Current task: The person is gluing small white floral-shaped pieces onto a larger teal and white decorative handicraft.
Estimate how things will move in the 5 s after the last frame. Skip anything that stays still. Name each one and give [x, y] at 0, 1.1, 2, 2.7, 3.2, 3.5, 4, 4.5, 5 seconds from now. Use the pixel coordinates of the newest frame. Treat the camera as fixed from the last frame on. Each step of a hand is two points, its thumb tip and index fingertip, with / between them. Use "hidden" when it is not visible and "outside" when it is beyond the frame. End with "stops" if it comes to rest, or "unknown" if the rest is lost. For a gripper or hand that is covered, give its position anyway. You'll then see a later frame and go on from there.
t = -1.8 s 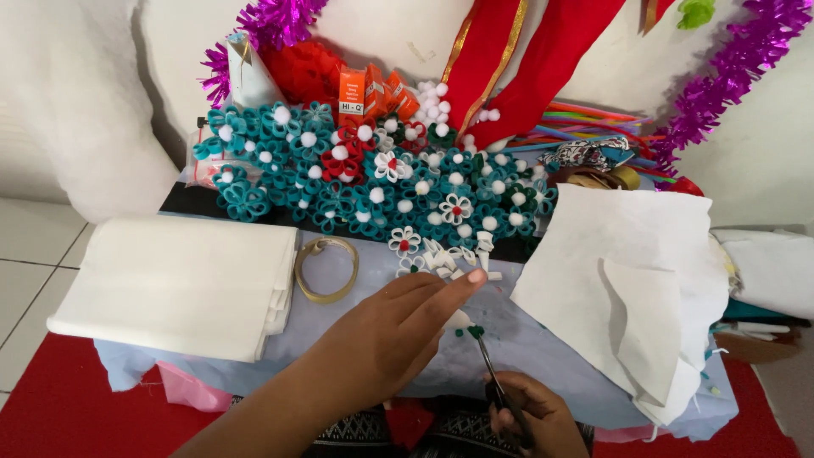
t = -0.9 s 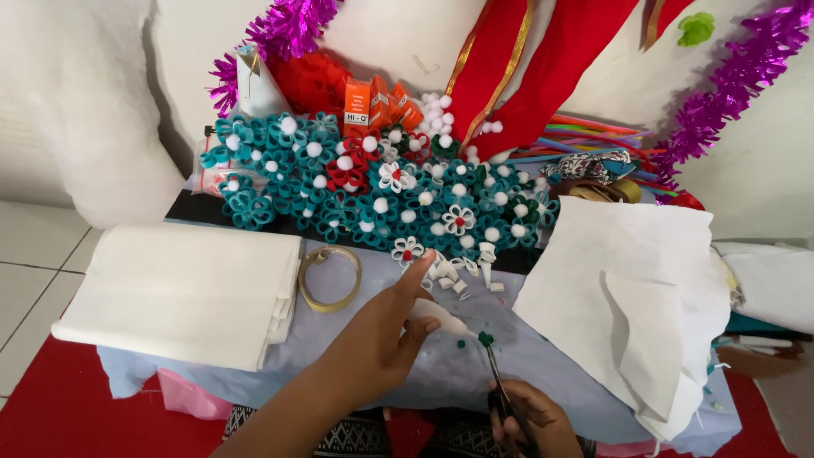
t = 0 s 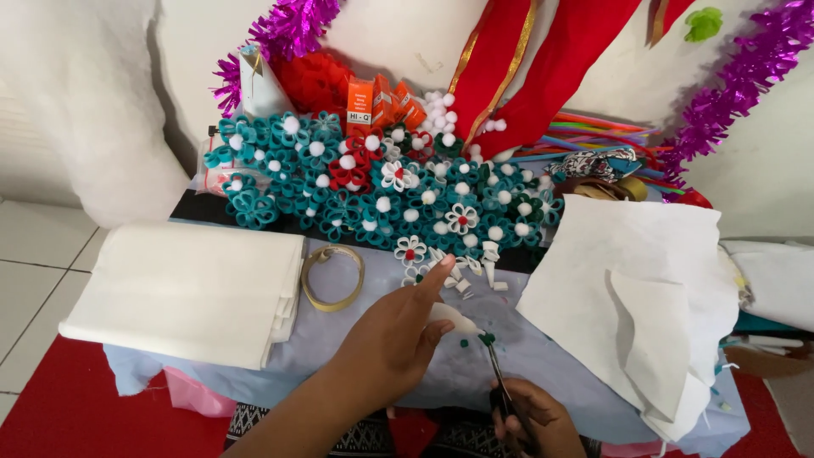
small white glue bottle: [446, 317] [443, 316] [440, 313] [437, 308] [418, 307] stops
black-handled scissors: [502, 391] [502, 390] [500, 389] [500, 389] [535, 381] [544, 380] [505, 361] [505, 367] [546, 377]
left hand: [449, 330]/[448, 258] [444, 329]/[443, 258] [441, 324]/[413, 246] [438, 319]/[413, 241] [416, 318]/[393, 249] [413, 320]/[394, 254] [407, 321]/[395, 257] [406, 321]/[400, 256] [411, 322]/[410, 259]
right hand: [505, 411]/[493, 386] [505, 410]/[493, 382] [502, 413]/[492, 383] [504, 412]/[491, 383] [540, 388]/[528, 379] [542, 388]/[537, 385] [507, 371]/[538, 368] [506, 383]/[529, 393] [544, 398]/[543, 376]

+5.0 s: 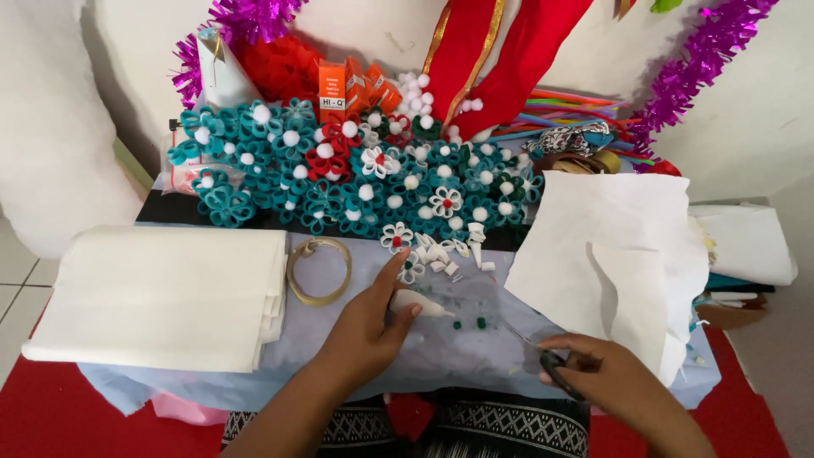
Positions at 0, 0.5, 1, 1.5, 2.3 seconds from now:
black-handled scissors: [542, 355] [500, 364] stops
right hand: [542, 375]/[538, 355] [488, 382]/[507, 371] [494, 390]/[513, 369] [499, 398]/[510, 367] [496, 396]/[523, 362]

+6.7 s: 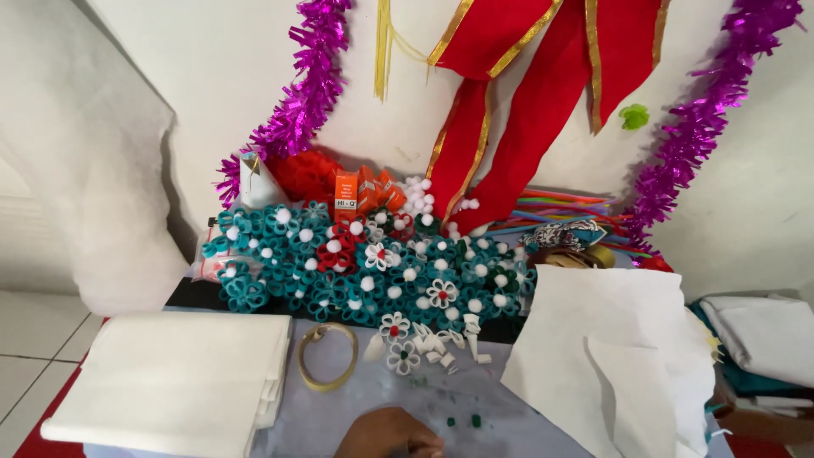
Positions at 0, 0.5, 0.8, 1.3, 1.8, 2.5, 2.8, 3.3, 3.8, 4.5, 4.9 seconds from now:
black-handled scissors: hidden hidden hidden [490, 441] outside [780, 398] [769, 411] [787, 445] [703, 369] [674, 399] [603, 365]
small white felt sheet: [636, 394] [636, 394] [636, 394] [636, 394] [636, 394] [703, 397] [696, 394] [699, 403] [665, 344] [598, 359] [578, 347]
left hand: [431, 448]/[417, 455] [428, 415]/[431, 421] [416, 398]/[426, 396] [418, 435]/[427, 398] [413, 424]/[429, 409] [400, 404]/[418, 388] [403, 400]/[423, 387] [403, 404]/[420, 389] [401, 407]/[418, 394] [403, 413]/[424, 402] [402, 411]/[423, 400]

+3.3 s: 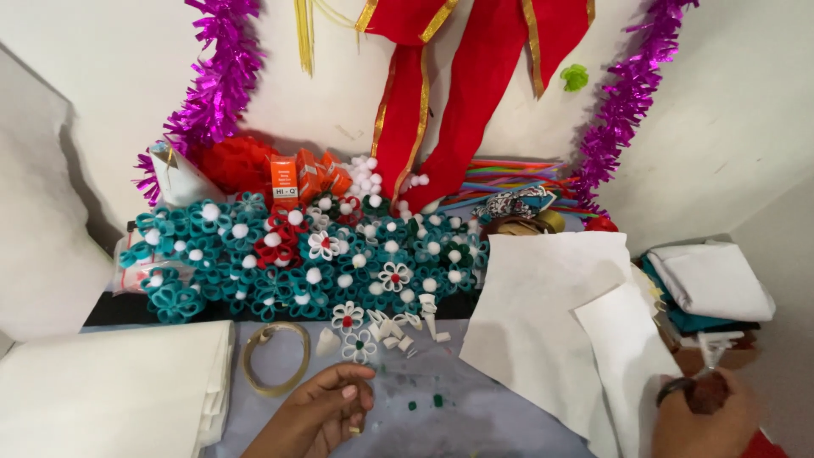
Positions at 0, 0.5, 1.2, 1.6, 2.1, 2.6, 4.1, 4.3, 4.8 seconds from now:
black-handled scissors: [700, 379] [631, 321] [607, 349] [545, 326] [516, 331] [691, 382] [640, 383] [669, 368] [624, 334]
large white felt sheet: [553, 324] [553, 324] [551, 317] [545, 301] [533, 295] [525, 302] stops
small white felt sheet: [627, 356] [597, 305] [540, 322] [520, 314] [517, 316] [518, 333] stops
right hand: [671, 382]/[720, 374] [601, 328]/[649, 307] [578, 354]/[619, 348] [523, 347]/[544, 320] [498, 350]/[517, 321] [645, 394]/[690, 375] [624, 407]/[649, 376] [638, 387]/[669, 359] [603, 346]/[635, 323]

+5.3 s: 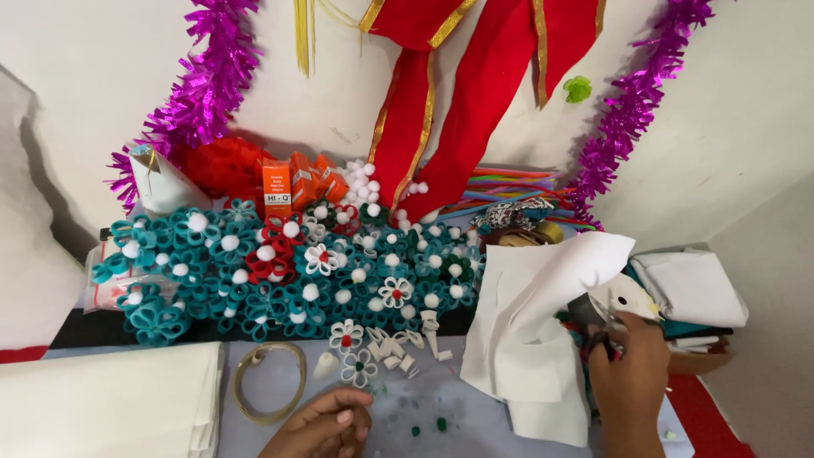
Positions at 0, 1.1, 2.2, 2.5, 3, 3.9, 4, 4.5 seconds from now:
black-handled scissors: [607, 328] [568, 335] [532, 359] [563, 357] [645, 378] [425, 402] [425, 400] [436, 394]
large white felt sheet: [533, 323] [533, 323] [526, 301] [526, 305] [583, 326] [578, 346] stops
small white felt sheet: [528, 354] [528, 354] [511, 321] [520, 319] [592, 335] [583, 356] stops
dark green felt scrap: hidden [523, 353] [394, 400] [398, 408] [401, 417] [393, 400] stops
left hand: [345, 415]/[368, 400] [384, 450]/[400, 423] [398, 411]/[394, 360] [401, 424]/[409, 380] [394, 433]/[417, 398] [389, 404]/[391, 363] [389, 405]/[392, 362] [391, 415]/[393, 354]
right hand: [597, 349]/[612, 316] [538, 347]/[560, 317] [500, 368]/[536, 349] [540, 364]/[571, 348] [621, 395]/[658, 377] [407, 422]/[420, 396] [408, 418]/[423, 392] [412, 404]/[436, 378]

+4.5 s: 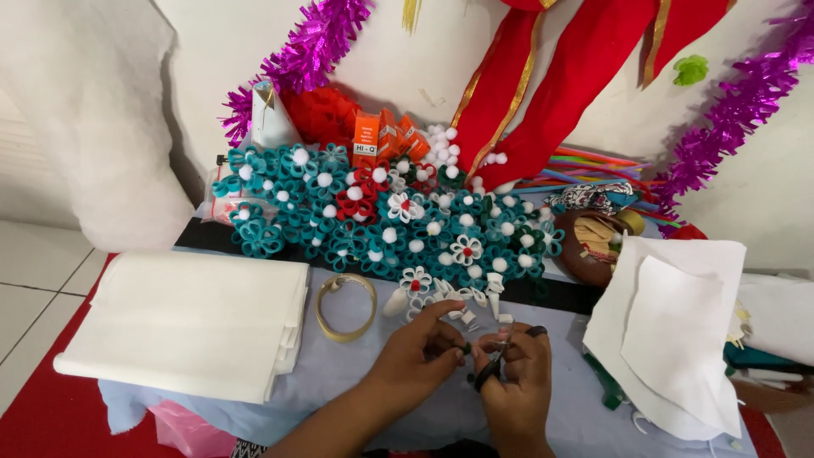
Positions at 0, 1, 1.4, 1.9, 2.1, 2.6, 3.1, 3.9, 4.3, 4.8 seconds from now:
black-handled scissors: [500, 351] [504, 351] [499, 348] [502, 351] [503, 352] [496, 348] [497, 352] [513, 356] [511, 354] [525, 355]
left hand: [455, 361]/[464, 307] [462, 360]/[466, 312] [461, 361]/[468, 309] [452, 347]/[452, 299] [452, 347]/[450, 297] [457, 358]/[466, 311] [458, 361]/[467, 308] [466, 361]/[463, 308] stops
right hand: [475, 357]/[503, 336] [478, 358]/[508, 336] [475, 355]/[501, 335] [477, 355]/[505, 333] [471, 361]/[500, 335] [475, 356]/[500, 333] [475, 359]/[499, 335] [482, 366]/[513, 330] [483, 363]/[515, 330] [493, 356]/[528, 330]

